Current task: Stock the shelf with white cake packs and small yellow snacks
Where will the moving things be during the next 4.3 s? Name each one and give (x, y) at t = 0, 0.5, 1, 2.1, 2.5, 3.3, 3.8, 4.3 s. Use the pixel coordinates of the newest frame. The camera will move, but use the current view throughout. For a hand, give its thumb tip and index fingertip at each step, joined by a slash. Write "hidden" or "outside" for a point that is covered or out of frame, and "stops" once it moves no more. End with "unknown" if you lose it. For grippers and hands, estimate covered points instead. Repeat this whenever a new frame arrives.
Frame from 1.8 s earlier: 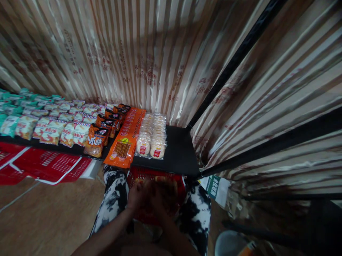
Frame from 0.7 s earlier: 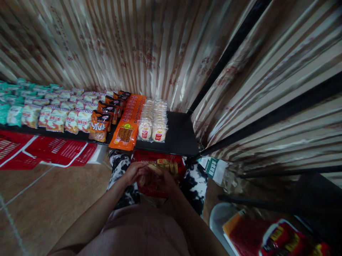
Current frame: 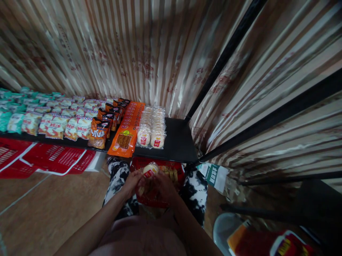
white cake pack with red label: (150, 171) (149, 169) (146, 155) (143, 141) stops
left hand: (146, 173)/(143, 178) (146, 175)/(145, 177) (140, 166)/(143, 161) (142, 156)/(141, 146) (141, 155)/(142, 146) (144, 152)/(147, 147) (144, 150)/(147, 145) (142, 151)/(144, 145)
right hand: (156, 173)/(156, 172) (152, 174)/(152, 173) (148, 158)/(149, 158) (147, 149)/(149, 139) (147, 150)/(148, 141) (161, 150)/(157, 144) (161, 151)/(157, 145) (158, 149)/(154, 145)

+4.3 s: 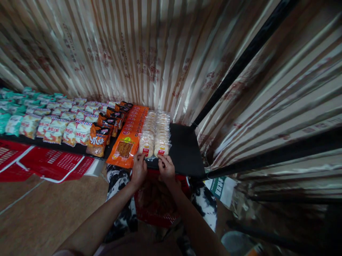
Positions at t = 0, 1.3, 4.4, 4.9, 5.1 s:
left hand: (143, 161)/(146, 154) (144, 145)/(141, 138) (144, 191)/(145, 191) (146, 190)/(148, 193) (146, 188)/(148, 190)
right hand: (161, 160)/(156, 155) (152, 157)/(149, 154) (150, 192)/(150, 181) (150, 194)/(146, 190) (150, 193)/(149, 191)

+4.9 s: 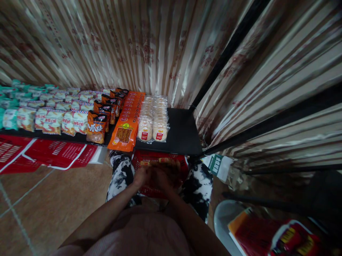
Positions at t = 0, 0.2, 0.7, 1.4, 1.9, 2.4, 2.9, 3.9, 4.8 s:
white cake pack with red label: hidden (151, 172) (151, 175) (151, 168) (153, 164) (154, 159) (155, 155) (159, 144) (161, 136)
left hand: (148, 170)/(150, 173) (148, 168)/(150, 171) (146, 166)/(148, 166) (147, 170)/(148, 168) (147, 167)/(148, 164) (148, 160)/(149, 158) (149, 155)/(150, 152) (154, 145)/(154, 140) (156, 148)/(159, 143)
right hand: (152, 174)/(148, 171) (152, 173)/(151, 171) (154, 171)/(154, 171) (155, 169)/(154, 168) (156, 170)/(155, 167) (159, 164)/(158, 165) (160, 158)/(159, 156) (164, 145)/(163, 144) (164, 141)/(165, 140)

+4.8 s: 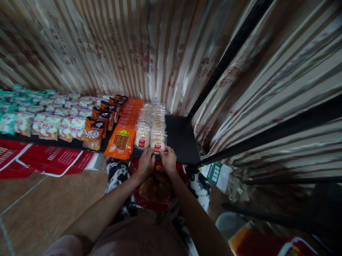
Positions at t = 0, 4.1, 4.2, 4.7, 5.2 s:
right hand: (160, 149)/(162, 148) (150, 181)/(147, 180) (150, 183)/(147, 180) (149, 179)/(148, 178) (149, 176)/(147, 176)

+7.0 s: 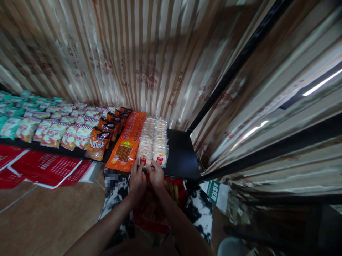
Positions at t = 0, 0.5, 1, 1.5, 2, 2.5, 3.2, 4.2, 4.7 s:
left hand: (141, 172)/(144, 162) (142, 170)/(145, 161) (143, 170)/(144, 162) (145, 167)/(145, 163) (144, 163)/(145, 164) (145, 161)/(145, 163) (145, 165)/(146, 165) (154, 162)/(146, 151) (154, 162)/(146, 151)
right hand: (148, 165)/(147, 160) (149, 163)/(149, 158) (151, 165)/(151, 157) (158, 165)/(157, 160) (162, 162)/(169, 153) (160, 161)/(169, 151) (163, 162)/(170, 153) (158, 158)/(168, 148) (157, 158)/(168, 148)

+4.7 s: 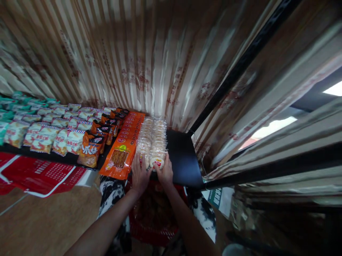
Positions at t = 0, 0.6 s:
left hand: (152, 168)/(143, 156) (145, 183)/(145, 172)
right hand: (155, 163)/(167, 152) (161, 174)/(162, 167)

